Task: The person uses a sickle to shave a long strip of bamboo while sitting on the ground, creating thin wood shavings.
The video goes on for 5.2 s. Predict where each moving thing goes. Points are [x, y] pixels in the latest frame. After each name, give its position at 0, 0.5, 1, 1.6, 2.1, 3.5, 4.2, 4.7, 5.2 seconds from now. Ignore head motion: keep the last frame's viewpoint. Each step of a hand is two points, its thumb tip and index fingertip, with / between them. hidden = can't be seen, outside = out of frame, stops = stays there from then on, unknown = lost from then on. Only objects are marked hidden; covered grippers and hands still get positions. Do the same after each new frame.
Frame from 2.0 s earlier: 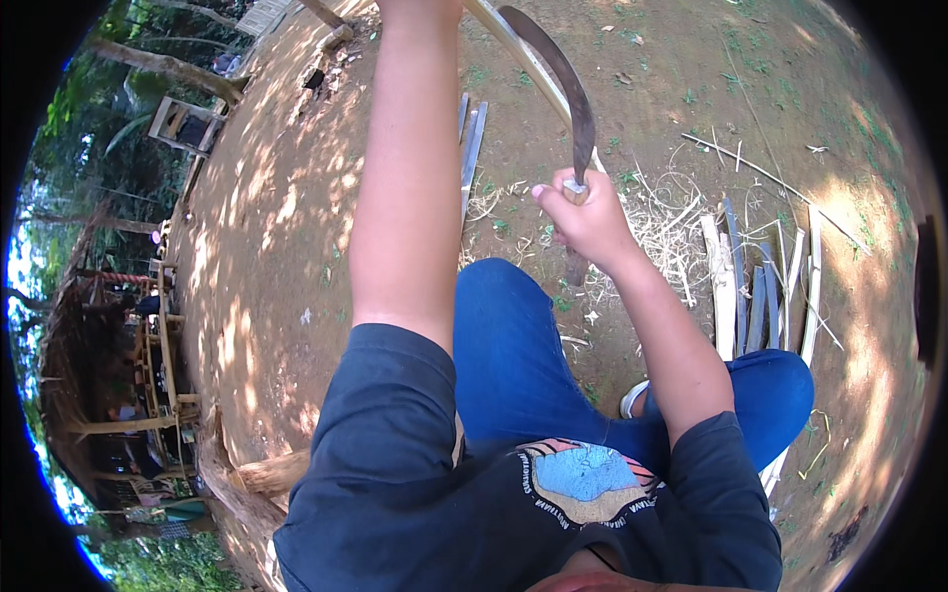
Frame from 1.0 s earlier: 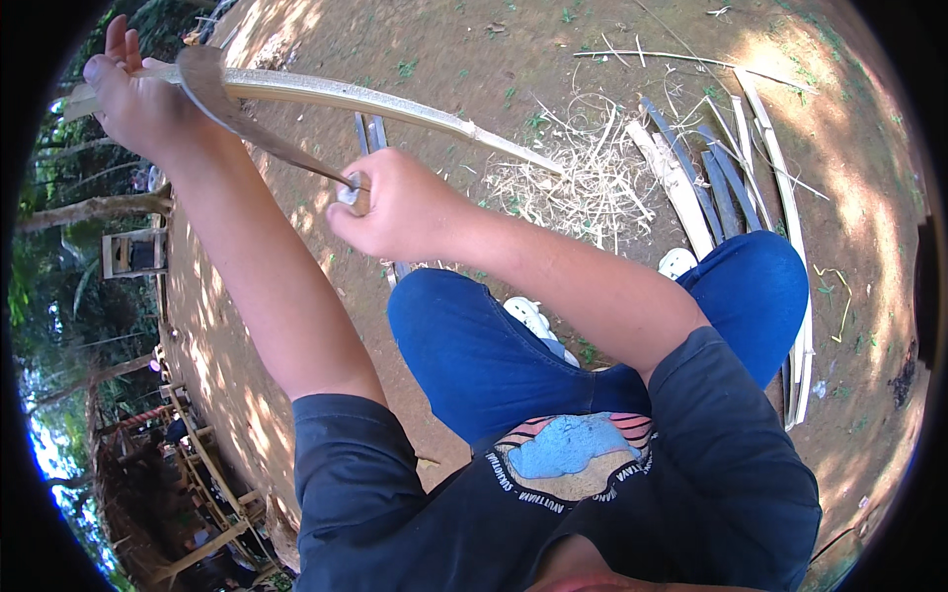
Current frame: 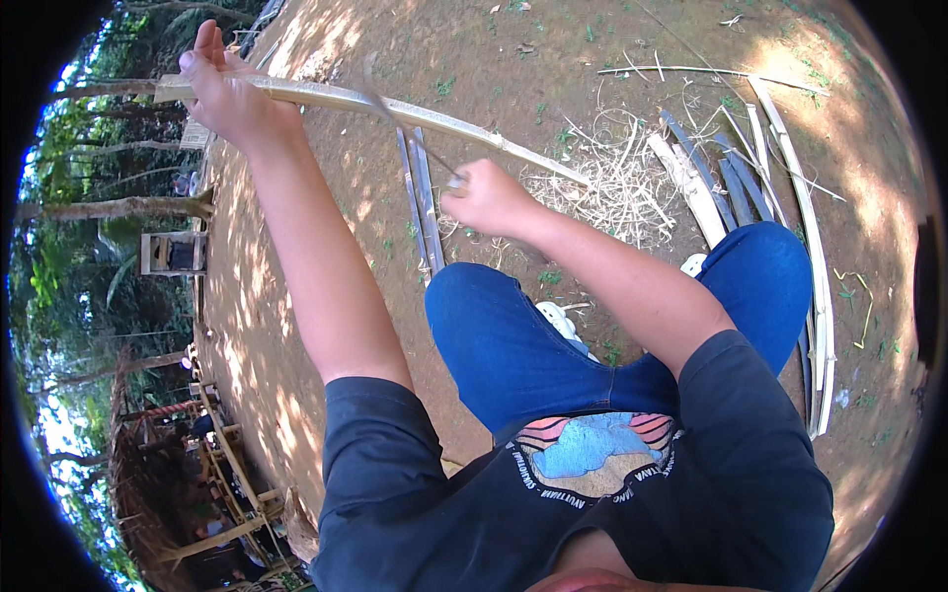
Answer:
curved sickle with wooden handle: [418, 142] [368, 153] [395, 163] [261, 187] [291, 148] [451, 151] [462, 162] [489, 162] [513, 166]
long pale bamboo strip: [388, 108] [376, 116] [333, 141] [334, 144] [307, 143] [299, 139] [330, 139] [335, 136] [326, 136]
left hand: [182, 68]/[212, 29] [180, 85]/[210, 41] [95, 184]/[111, 123] [113, 139]/[98, 123] [110, 123]/[90, 107] [129, 113]/[119, 88] [131, 112]/[129, 86] [125, 106]/[123, 83] [118, 108]/[133, 80]
right hand: [446, 203]/[463, 211] [422, 211]/[444, 219] [423, 226]/[449, 233] [316, 245]/[343, 250] [320, 235]/[351, 236] [466, 211]/[484, 218] [484, 218]/[500, 225] [506, 213]/[519, 218] [520, 212]/[533, 221]

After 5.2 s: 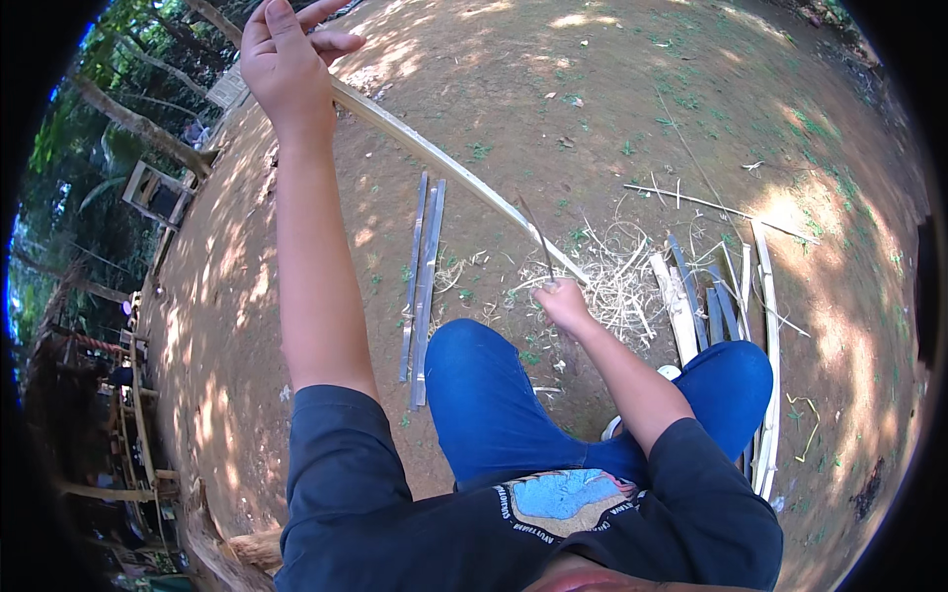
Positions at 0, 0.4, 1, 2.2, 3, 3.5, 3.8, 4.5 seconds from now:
curved sickle with wooden handle: [544, 249] [394, 149] [534, 234] [429, 194] [473, 213] [449, 194] [502, 234] [418, 158]
long pale bamboo strip: [441, 160] [458, 156] [442, 144] [441, 172] [473, 168] [479, 167] [482, 176] [475, 162]
left hand: outside outside [272, 19]/outside [217, 64]/[287, 35] [252, 4]/[296, 10] outside outside/[295, 3] outside/[300, 3]
right hand: [536, 291]/[545, 302] [395, 231]/[421, 247] [520, 285]/[533, 293] [449, 270]/[475, 284] [460, 275]/[479, 289] [463, 271]/[487, 286] [517, 283]/[526, 293] [425, 241]/[458, 256]

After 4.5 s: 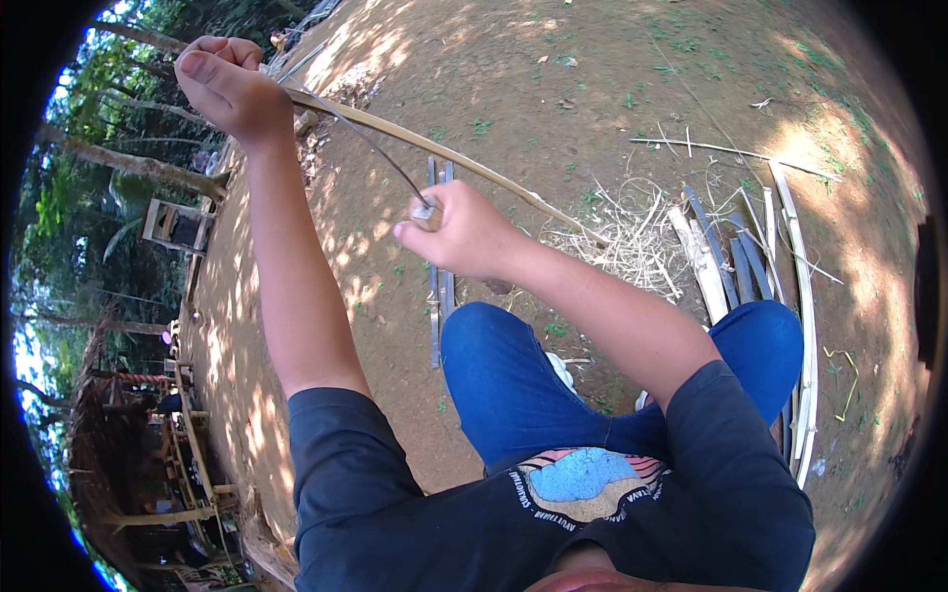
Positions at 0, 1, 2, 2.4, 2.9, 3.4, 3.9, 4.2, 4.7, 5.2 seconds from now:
curved sickle with wooden handle: [385, 155] [533, 219] [524, 209] [527, 213] [532, 219] [548, 227] [469, 206] [543, 223] [585, 249] [507, 203]
long pale bamboo strip: [437, 149] [435, 160] [445, 151] [446, 149] [445, 159] [443, 160] [445, 161] [445, 159] [449, 160] [419, 157]
left hand: [183, 64]/[227, 46] [180, 83]/[215, 65] [176, 70]/[209, 60] [185, 55]/[213, 49] [182, 62]/[213, 57] [178, 67]/[209, 58] [189, 67]/[215, 63] [196, 60]/[217, 60] [195, 59]/[210, 52] [184, 74]/[224, 55]
right hand: [408, 236]/[444, 244] [527, 262]/[541, 271] [530, 254]/[541, 263] [519, 253]/[529, 261] [541, 263]/[549, 270] [555, 258]/[566, 266] [513, 261]/[526, 270] [539, 265]/[550, 274] [577, 276]/[580, 283] [503, 261]/[521, 271]

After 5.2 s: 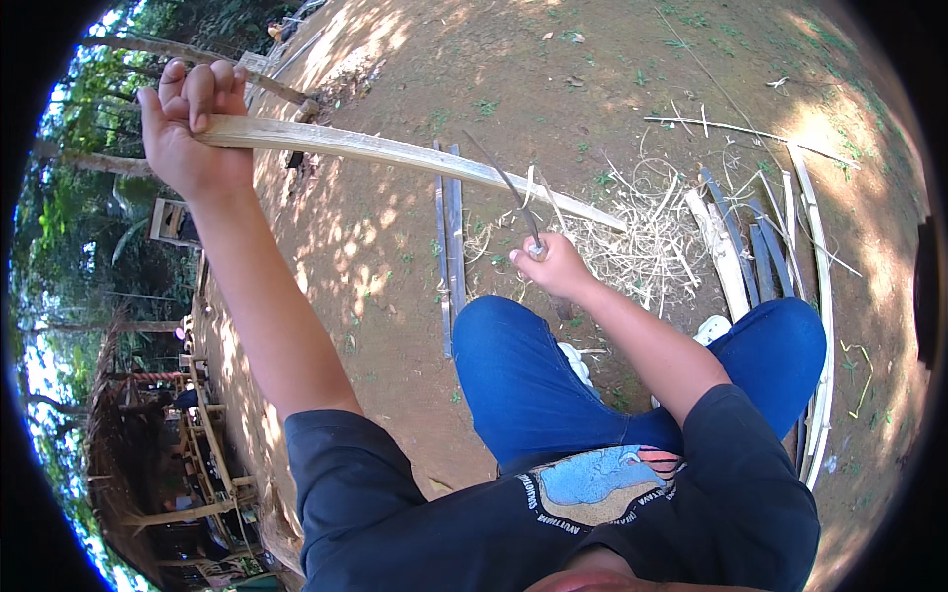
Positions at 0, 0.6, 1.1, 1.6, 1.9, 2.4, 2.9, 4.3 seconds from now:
curved sickle with wooden handle: [514, 194] [396, 170] [345, 204] [456, 199] [543, 213] [541, 217] [547, 217] [552, 226]
long pale bamboo strip: [412, 155] [426, 150] [429, 160] [445, 162] stops
left hand: [146, 95]/[184, 69] [142, 79]/[174, 60] [146, 99]/[171, 88] [160, 85]/[181, 79] [163, 75]/[178, 77] [163, 92]/[182, 96] [162, 80]/[181, 87] [167, 88]/[187, 101]
right hand: [512, 256]/[531, 267] [420, 242]/[456, 258] [417, 268]/[442, 280] [486, 260]/[500, 270] [549, 256]/[556, 265] [553, 255]/[561, 262] [556, 257]/[560, 263] [531, 261]/[542, 270]

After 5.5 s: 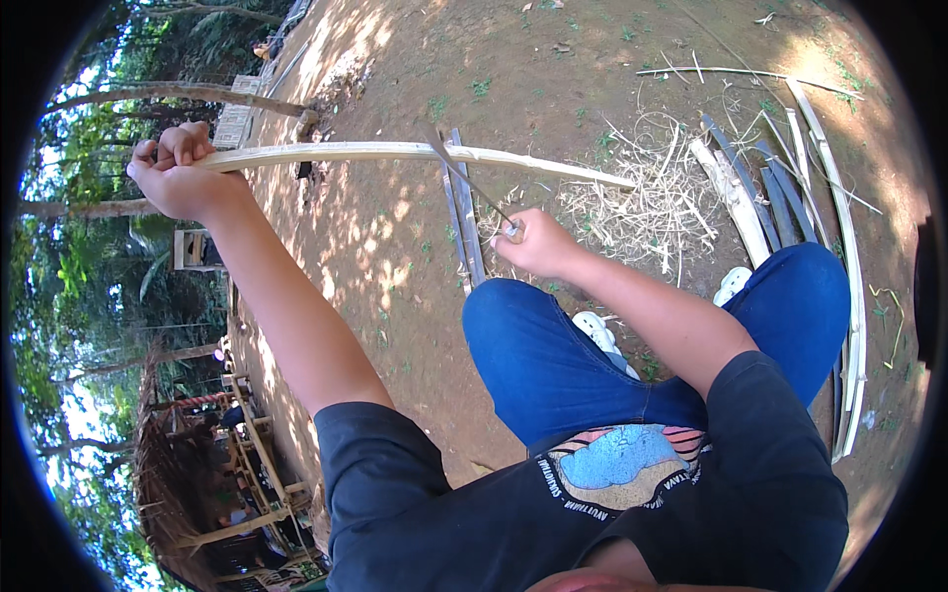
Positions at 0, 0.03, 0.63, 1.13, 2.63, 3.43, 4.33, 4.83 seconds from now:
curved sickle with wooden handle: [474, 189] [470, 189] [427, 181] [409, 181] [440, 193] [517, 190] [544, 187] [450, 194]
long pale bamboo strip: [407, 151] [405, 151] [426, 148] [425, 145] [433, 149] [436, 152] [433, 139] [434, 150]
right hand: [487, 242]/[509, 252] [487, 242]/[508, 253] [460, 244]/[480, 247] [456, 244]/[472, 247] [488, 249]/[509, 255] [536, 235]/[542, 244] [547, 225]/[552, 233] [496, 240]/[513, 249]

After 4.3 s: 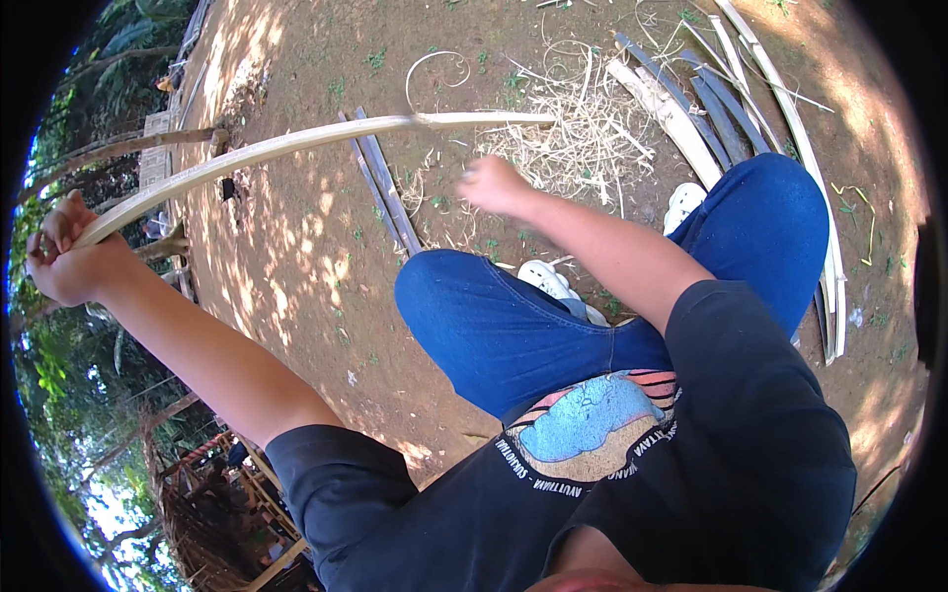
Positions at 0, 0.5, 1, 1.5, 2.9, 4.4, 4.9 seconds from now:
curved sickle with wooden handle: [444, 149] [343, 188] [388, 169] [489, 141] [370, 161] [535, 148] [494, 149]
left hand: [41, 260]/[54, 253] [46, 267]/[58, 256] [50, 264]/[60, 254] [49, 266]/[61, 257] [68, 216]/[73, 211] unknown
right hand: [457, 190]/[466, 195] [404, 222]/[426, 225] [425, 210]/[435, 212] [510, 182]/[519, 184] [421, 206]/[430, 205] [551, 181]/[559, 182] [521, 183]/[530, 187]

